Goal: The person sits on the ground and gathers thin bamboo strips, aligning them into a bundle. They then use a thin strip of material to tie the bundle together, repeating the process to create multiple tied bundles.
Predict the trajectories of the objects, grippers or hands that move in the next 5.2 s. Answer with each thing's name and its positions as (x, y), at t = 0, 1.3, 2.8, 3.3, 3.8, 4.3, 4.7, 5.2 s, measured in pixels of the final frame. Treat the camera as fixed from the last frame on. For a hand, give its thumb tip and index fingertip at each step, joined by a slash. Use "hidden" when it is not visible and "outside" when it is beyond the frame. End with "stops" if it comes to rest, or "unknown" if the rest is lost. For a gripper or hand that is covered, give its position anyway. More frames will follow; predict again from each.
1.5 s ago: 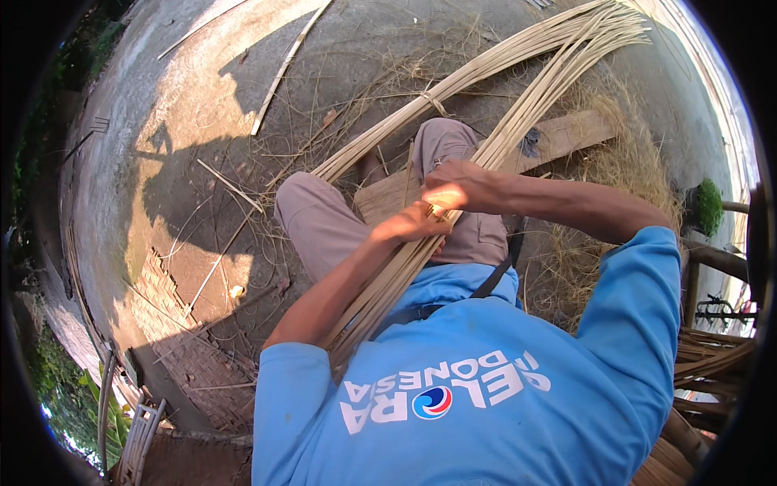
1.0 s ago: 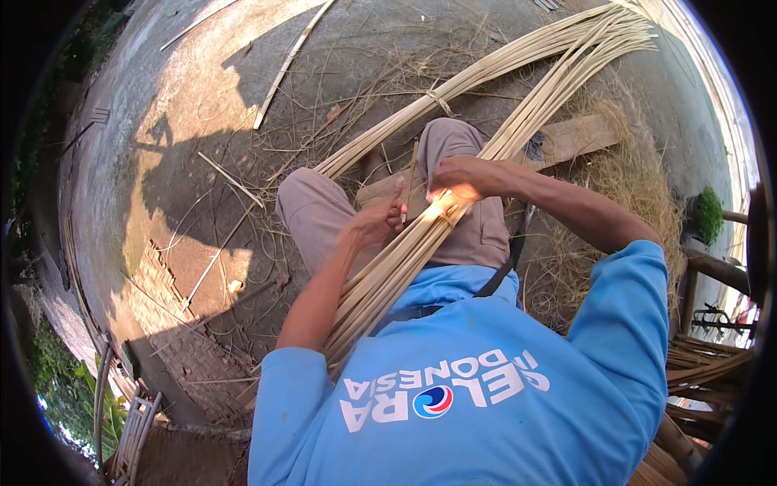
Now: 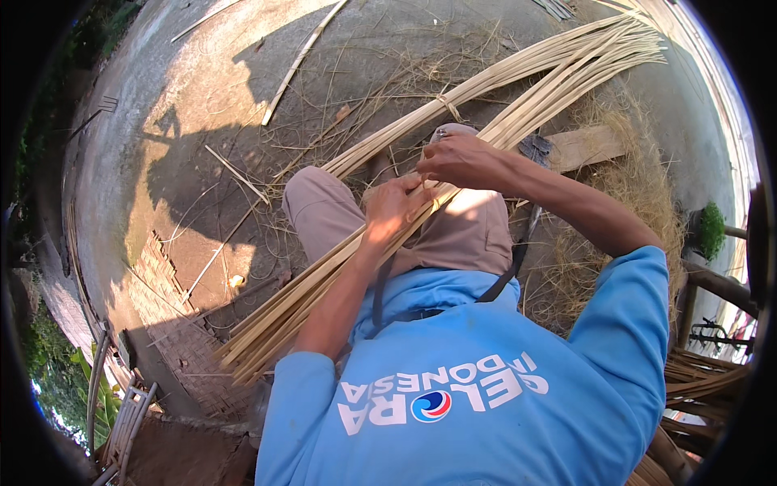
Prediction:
left hand: (438, 192)/(426, 185) (438, 190)/(422, 183) (436, 192)/(428, 182) (435, 213)/(426, 180) (426, 228)/(412, 196) (429, 230)/(403, 211) (429, 229)/(409, 213) (433, 186)/(434, 178)
right hand: (436, 175)/(428, 168) (447, 166)/(415, 172) (431, 193)/(445, 193) (452, 205)/(449, 194) (444, 162)/(448, 156) (403, 179)/(414, 181) (446, 172)/(453, 171) (454, 193)/(456, 187)

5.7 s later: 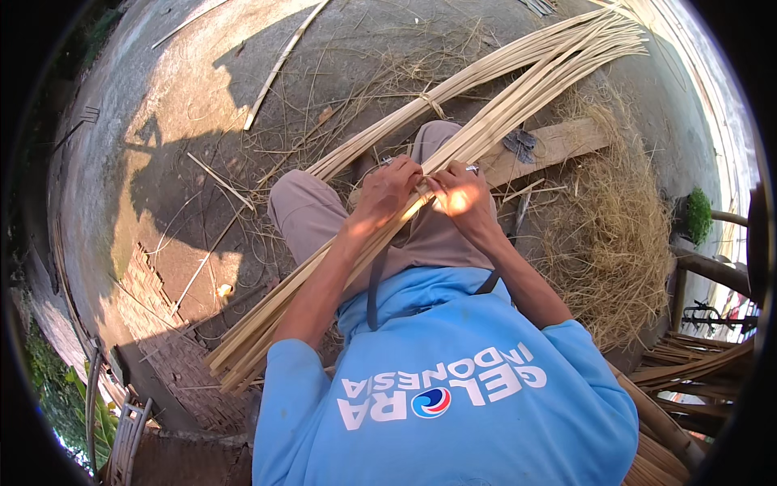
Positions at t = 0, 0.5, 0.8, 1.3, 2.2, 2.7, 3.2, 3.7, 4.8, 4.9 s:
left hand: (418, 180)/(418, 173) (419, 180)/(419, 174) (418, 178)/(418, 171) (422, 197)/(415, 168) (408, 196)/(410, 163) (417, 196)/(424, 164) (417, 198)/(424, 168) (419, 198)/(425, 170) (420, 215)/(418, 175) (420, 216)/(417, 176)
right hand: (432, 189)/(436, 181) (427, 189)/(431, 194) (421, 186)/(432, 197) (425, 174)/(430, 179) (420, 167)/(423, 165) (425, 183)/(425, 178) (429, 187)/(430, 183) (428, 185)/(433, 185) (427, 190)/(430, 189) (427, 191)/(430, 191)

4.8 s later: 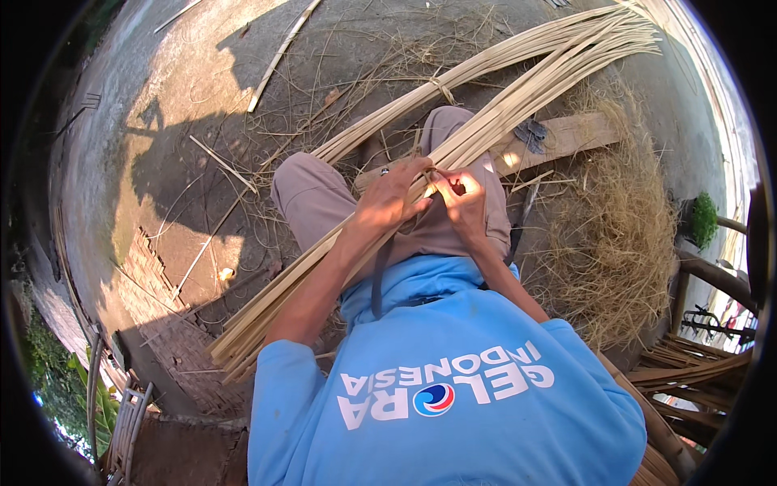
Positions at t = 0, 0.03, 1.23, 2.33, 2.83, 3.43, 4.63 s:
bundle of thin bamboo strips: (427, 177) (427, 177) (422, 178) (403, 171) (490, 55) (477, 58) (448, 82)
thin bamboo tying strip: (430, 176) (430, 176) (425, 177) (401, 172) (491, 52) (478, 58) (450, 82)
left hand: (428, 202)/(427, 161) (427, 203)/(426, 162) (421, 205)/(416, 165) (305, 269)/(298, 230) (374, 116)/(372, 74) (381, 111)/(374, 79) (288, 190)/(294, 192)
right hand: (436, 177)/(439, 176) (436, 178)/(438, 178) (433, 179)/(432, 185) (503, 85)/(501, 85) (519, 88)/(508, 88) (599, 154)/(591, 157) (393, 100)/(397, 112)

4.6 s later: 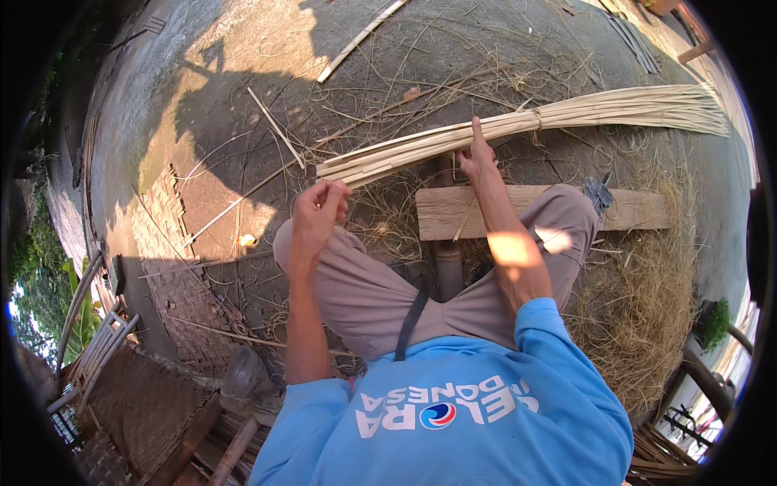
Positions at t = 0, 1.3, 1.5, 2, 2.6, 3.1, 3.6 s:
bundle of thin bamboo strips: (534, 117) (554, 108) (566, 110) (607, 136) (714, 272) (669, 378) (643, 372)
bundle of thin bamboo strips: (532, 124) (549, 116) (561, 118) (605, 149) (699, 281) (660, 384) (650, 381)
thin bamboo tying strip: (537, 118) (558, 110) (570, 111) (611, 137) (716, 274) (671, 379) (644, 375)
left hand: (344, 182)/(348, 186) (277, 255)/(240, 245) (310, 249)/(264, 237) (330, 307)/(287, 283) (369, 408)/(340, 360) (305, 369)/(299, 354) (641, 328)/(605, 309)
right hand: (475, 118)/(473, 130) (487, 113)/(465, 116) (499, 115)/(472, 119) (547, 158)/(515, 163) (681, 353)/(645, 355) (622, 449)/(590, 455) (598, 460)/(564, 461)

